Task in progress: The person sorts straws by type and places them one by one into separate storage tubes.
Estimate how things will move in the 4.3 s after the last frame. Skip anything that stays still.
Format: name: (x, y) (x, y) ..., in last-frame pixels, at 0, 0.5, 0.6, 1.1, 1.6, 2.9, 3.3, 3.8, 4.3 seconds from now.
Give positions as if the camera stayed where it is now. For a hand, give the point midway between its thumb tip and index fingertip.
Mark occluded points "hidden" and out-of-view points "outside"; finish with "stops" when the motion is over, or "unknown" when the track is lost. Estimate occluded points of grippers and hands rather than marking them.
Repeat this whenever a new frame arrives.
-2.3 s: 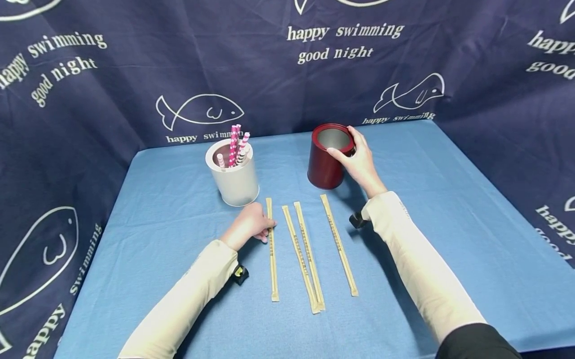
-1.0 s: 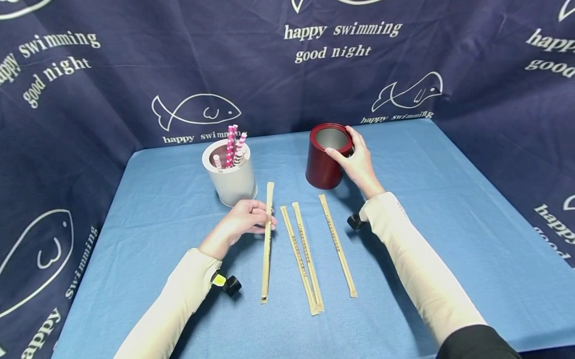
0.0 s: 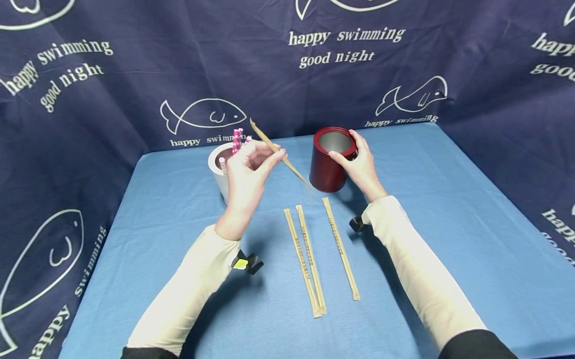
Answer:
straw in brown paper wrapper: (284, 159) (285, 136) (286, 134) (295, 131) (304, 132) (319, 136) (318, 133) (321, 141) (322, 142)
left hand: (287, 151) (285, 133) (287, 130) (297, 128) (309, 128) (327, 137) (327, 137) (326, 135) (318, 134)

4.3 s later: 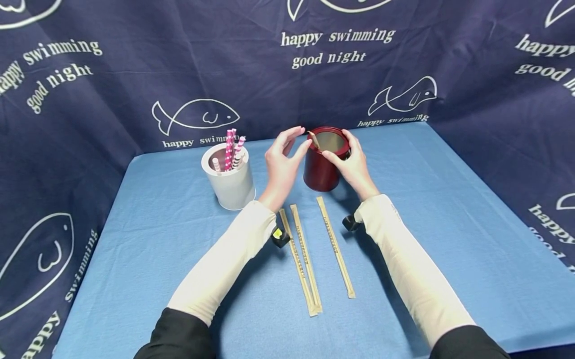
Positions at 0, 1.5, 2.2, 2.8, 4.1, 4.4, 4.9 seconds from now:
straw in brown paper wrapper: (297, 261) (297, 261) (297, 261) (297, 262) (287, 252) (286, 248) (285, 244)
left hand: (312, 134) (297, 189) (295, 220) (295, 232) (287, 224) (288, 218) (290, 210)

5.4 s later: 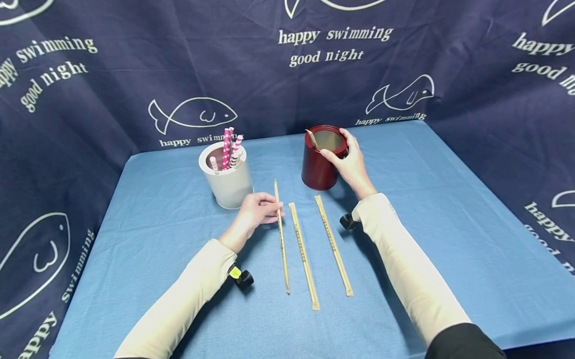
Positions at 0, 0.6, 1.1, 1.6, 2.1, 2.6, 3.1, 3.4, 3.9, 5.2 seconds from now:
straw in brown paper wrapper: (282, 236) (281, 231) (280, 211) (277, 181) (279, 155) (283, 140) (290, 137) (293, 137) (301, 136) (306, 136)
left hand: (286, 205) (285, 198) (282, 183) (278, 165) (277, 150) (280, 136) (289, 133) (293, 132) (302, 131) (314, 134)

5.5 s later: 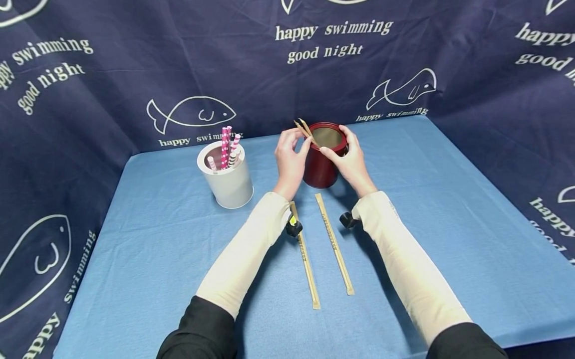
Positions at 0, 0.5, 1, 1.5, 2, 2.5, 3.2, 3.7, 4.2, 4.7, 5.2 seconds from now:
straw in brown paper wrapper: (305, 254) (305, 254) (305, 254) (305, 254) (305, 254) (305, 254) (305, 254) (305, 254) (304, 254) (297, 250) (288, 240)
left hand: (314, 136) (312, 134) (302, 145) (296, 158) (295, 170) (296, 192) (303, 220) (308, 230) (308, 232) (303, 227) (303, 214)

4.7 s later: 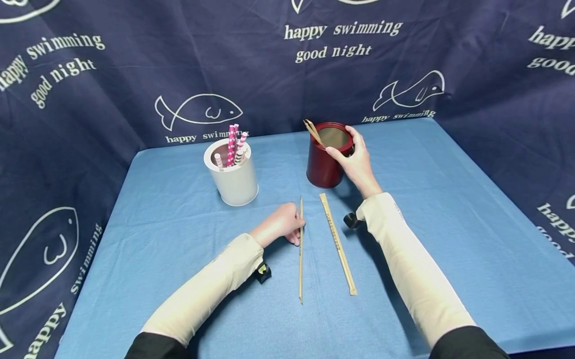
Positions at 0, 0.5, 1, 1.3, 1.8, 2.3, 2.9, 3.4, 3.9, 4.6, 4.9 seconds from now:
straw in brown paper wrapper: (301, 249) (292, 239) (296, 214) (296, 193) (295, 151) (300, 140) (307, 140) (310, 137) (314, 134) stops
left hand: (307, 227) (308, 214) (307, 191) (304, 176) (303, 147) (307, 136) (317, 137) (321, 135) (325, 130) (328, 135) (328, 136)

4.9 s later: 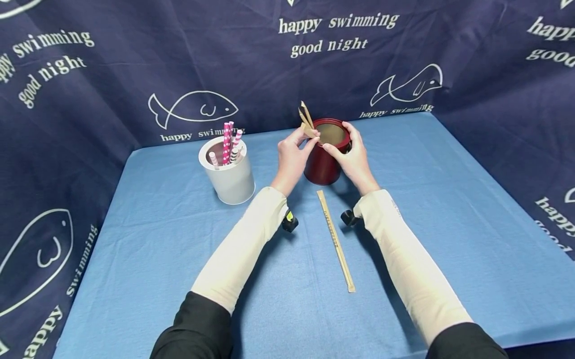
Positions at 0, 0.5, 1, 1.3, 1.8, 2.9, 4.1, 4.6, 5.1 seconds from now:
straw in brown paper wrapper: (335, 240) (335, 240) (335, 240) (335, 240) (335, 240) (335, 240) (333, 240) (321, 237) (311, 229)
left hand: (324, 133) (323, 134) (318, 135) (317, 147) (321, 165) (327, 194) (330, 207) (322, 203) (315, 194)

